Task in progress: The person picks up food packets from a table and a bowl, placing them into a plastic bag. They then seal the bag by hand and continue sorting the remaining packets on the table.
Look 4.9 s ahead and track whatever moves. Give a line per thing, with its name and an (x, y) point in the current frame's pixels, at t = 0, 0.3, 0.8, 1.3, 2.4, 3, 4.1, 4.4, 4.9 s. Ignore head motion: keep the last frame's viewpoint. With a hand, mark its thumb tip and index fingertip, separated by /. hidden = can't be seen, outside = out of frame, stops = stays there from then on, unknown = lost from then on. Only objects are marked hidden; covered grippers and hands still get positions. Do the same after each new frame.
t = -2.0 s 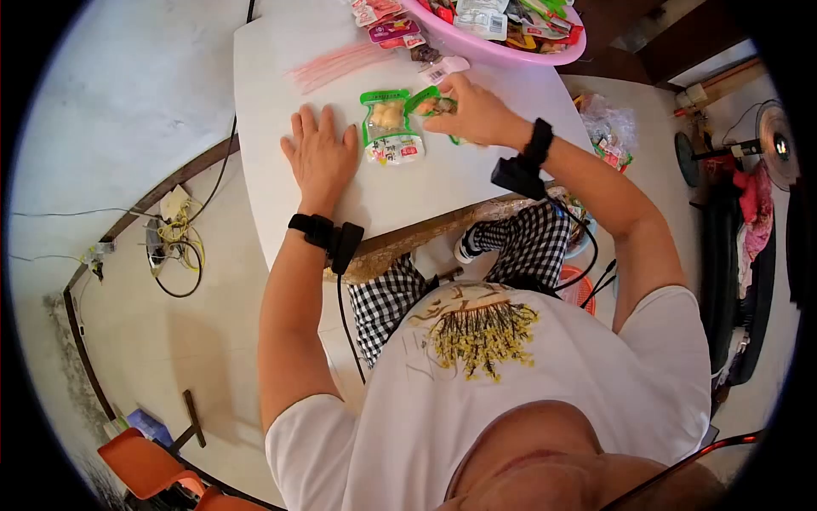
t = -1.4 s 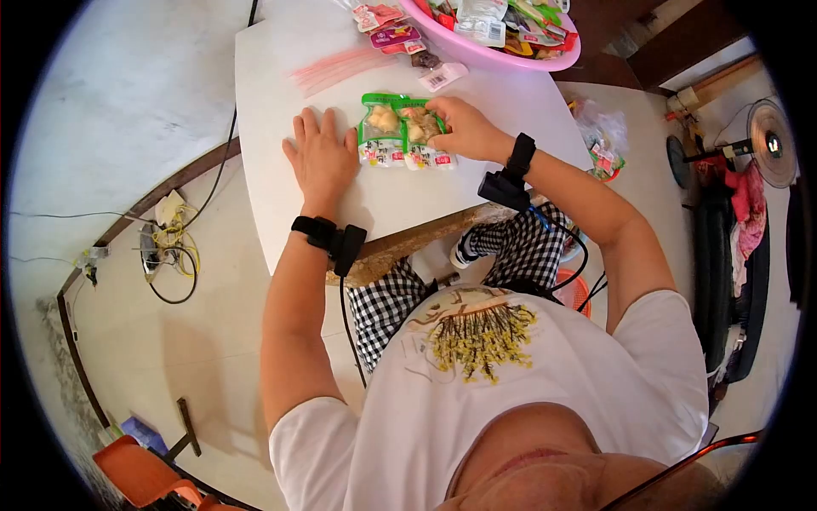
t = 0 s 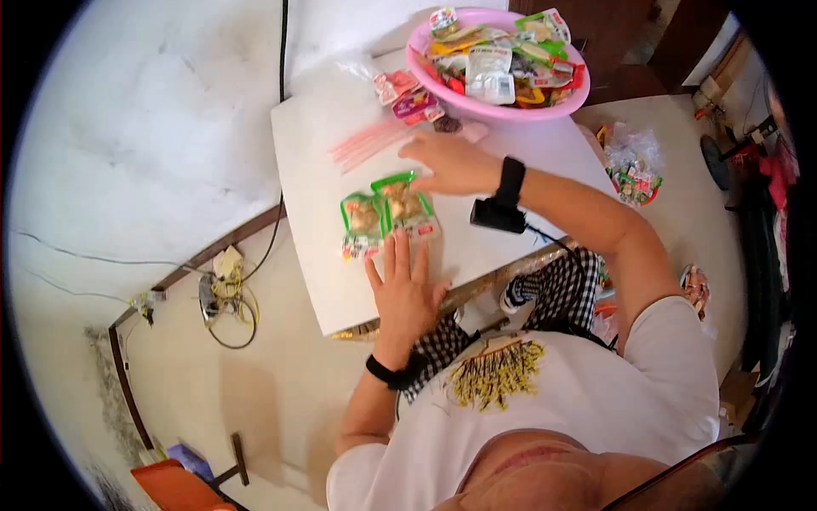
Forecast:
small green snack packet: (405, 207) (385, 206) stops
small green snack packet: (444, 22) (444, 22) (444, 18) outside (406, 199) stops
right hand: (417, 177)/(411, 153) (444, 7)/outside (446, 18)/(445, 11) outside (421, 224)/(414, 220) (501, 172)/(494, 150) (563, 56)/(542, 43) stops

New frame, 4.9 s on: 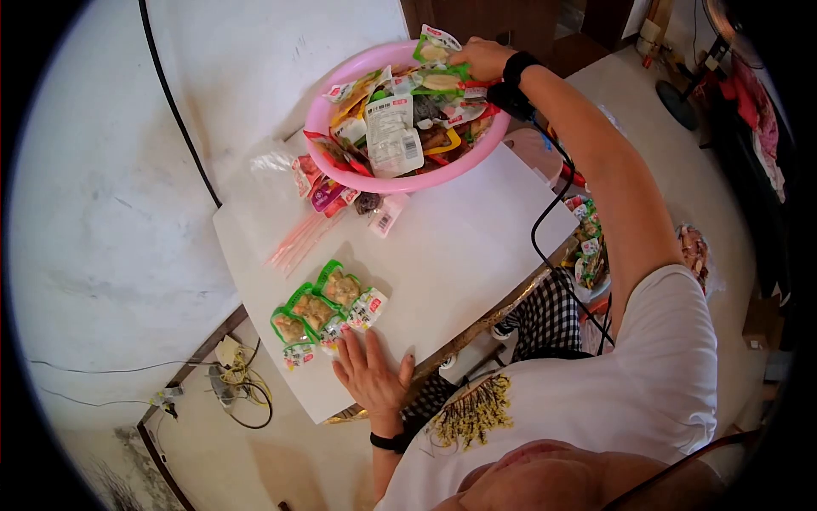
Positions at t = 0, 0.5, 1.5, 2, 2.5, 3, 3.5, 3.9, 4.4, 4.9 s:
large green packet of pale strips: (431, 82) (432, 83) (390, 127) (428, 127) (429, 133) (402, 116) (425, 142) stops
large green packet of pale pieces: hidden hidden hidden hidden hidden hidden hidden (333, 78) (302, 115) (391, 58)
right hand: (472, 72)/(452, 66) (470, 75)/(449, 66) (420, 99)/(400, 84) (442, 154)/(421, 132) (441, 172)/(433, 167) (441, 106)/(446, 108) (403, 61)/(405, 51) (340, 83)/(338, 78) (319, 59)/(299, 71) (416, 38)/(395, 27)

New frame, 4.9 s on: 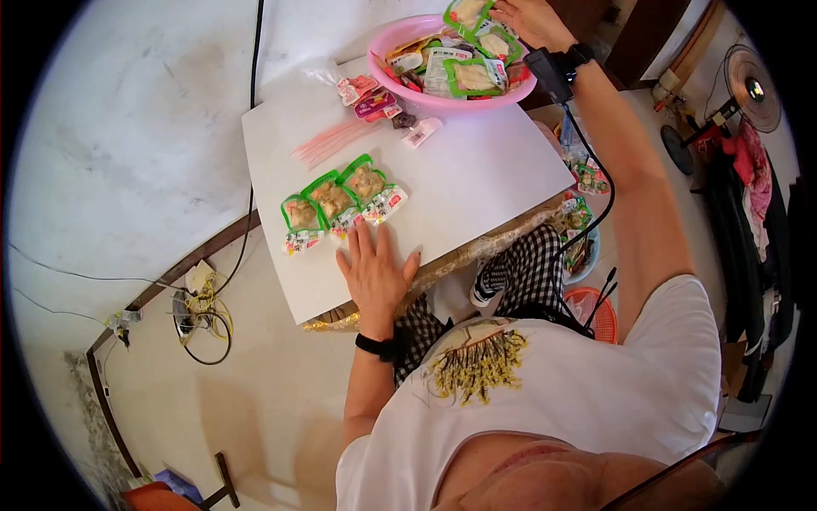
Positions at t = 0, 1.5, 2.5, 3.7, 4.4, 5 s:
small green snack packet: hidden hidden hidden (440, 35) (415, 127) (435, 192)
right hand: (492, 5)/outside (456, 68)/(433, 46) (448, 76)/(444, 60) (451, 35)/(446, 28) (437, 132)/(425, 117) (449, 215)/(434, 197)

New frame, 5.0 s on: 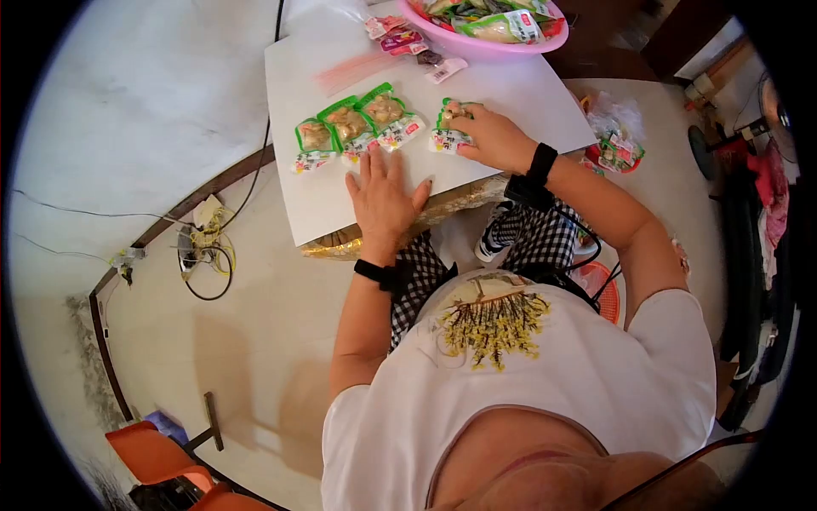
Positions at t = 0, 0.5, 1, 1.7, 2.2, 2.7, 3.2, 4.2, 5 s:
small green snack packet: (453, 125) (426, 123) stops
clear plastic zip bag: (343, 42) (343, 42) (343, 42) (331, 47) (377, 29) (517, 112) (494, 124) stops
left hand: (424, 182)/(396, 153) (408, 176)/(387, 153) (407, 176)/(391, 170) (405, 176)/(390, 167) (407, 176)/(391, 172) (443, 177)/(440, 164) (483, 171)/(482, 171) (494, 178)/(491, 166) (363, 140)/(349, 113)
right hand: (465, 146)/(452, 127) (435, 119)/(419, 110) (373, 64)/(374, 65) (334, 34)/(337, 35) outside/(411, 1) (504, 180)/(507, 174) (516, 179)/(518, 171) (516, 166)/(518, 162) (525, 163)/(524, 156)

